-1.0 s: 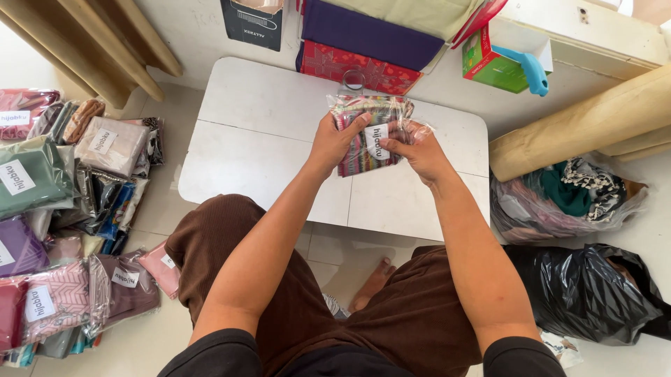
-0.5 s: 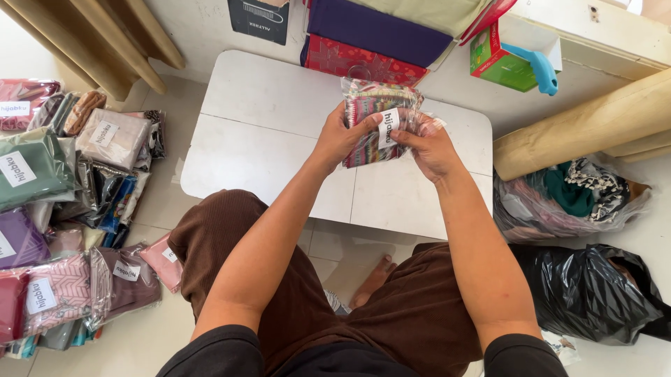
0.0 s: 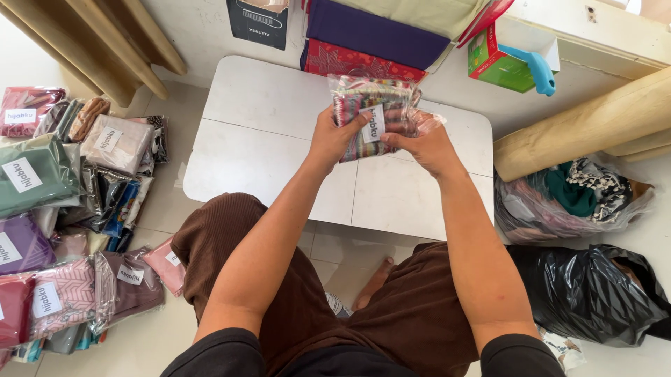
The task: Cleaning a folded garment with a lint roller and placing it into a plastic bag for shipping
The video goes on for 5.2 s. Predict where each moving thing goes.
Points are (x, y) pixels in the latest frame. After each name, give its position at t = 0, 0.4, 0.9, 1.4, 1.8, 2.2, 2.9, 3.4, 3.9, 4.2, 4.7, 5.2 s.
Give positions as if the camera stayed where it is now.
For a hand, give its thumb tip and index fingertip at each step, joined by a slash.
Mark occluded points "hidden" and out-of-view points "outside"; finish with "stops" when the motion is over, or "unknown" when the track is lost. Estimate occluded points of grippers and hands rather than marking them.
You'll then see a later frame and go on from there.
striped folded garment in labeled clear plastic bag: (372, 118) (376, 108) (368, 99) (350, 71) (382, 122) (378, 127) (381, 139) (384, 141) (381, 147) (377, 150) (374, 156) (371, 158)
left hand: (375, 118)/(366, 107) (379, 105)/(368, 92) (363, 91)/(354, 77) (329, 67)/(332, 55) (356, 118)/(360, 64) (363, 105)/(370, 102) (360, 125)/(357, 110) (354, 131)/(366, 129) (364, 151)/(358, 135) (366, 145)/(349, 132) (372, 157)/(376, 134) (372, 159)/(374, 135)
right hand: (379, 138)/(382, 118) (386, 134)/(389, 111) (429, 125)/(434, 102) (436, 112)/(422, 79) (405, 131)/(403, 105) (405, 123)/(401, 116) (408, 132)/(405, 133) (423, 145)/(428, 113) (393, 157)/(401, 143) (396, 142)/(409, 126) (376, 154)/(379, 133) (374, 154)/(377, 134)

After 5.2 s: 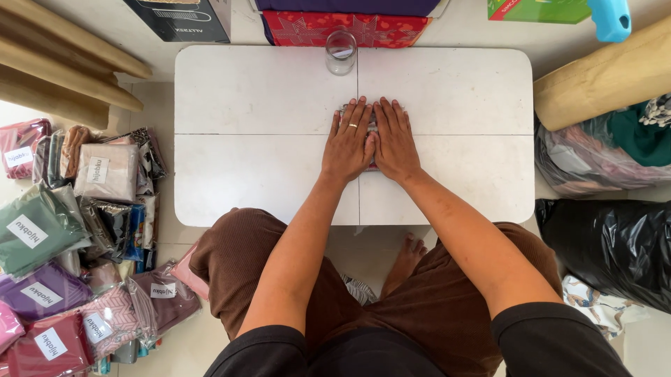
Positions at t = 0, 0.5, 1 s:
left hand: (373, 136)/(370, 106) (371, 137)/(369, 107) (364, 125)/(334, 101)
right hand: (373, 131)/(374, 105) (372, 133)/(374, 107) (377, 125)/(408, 95)

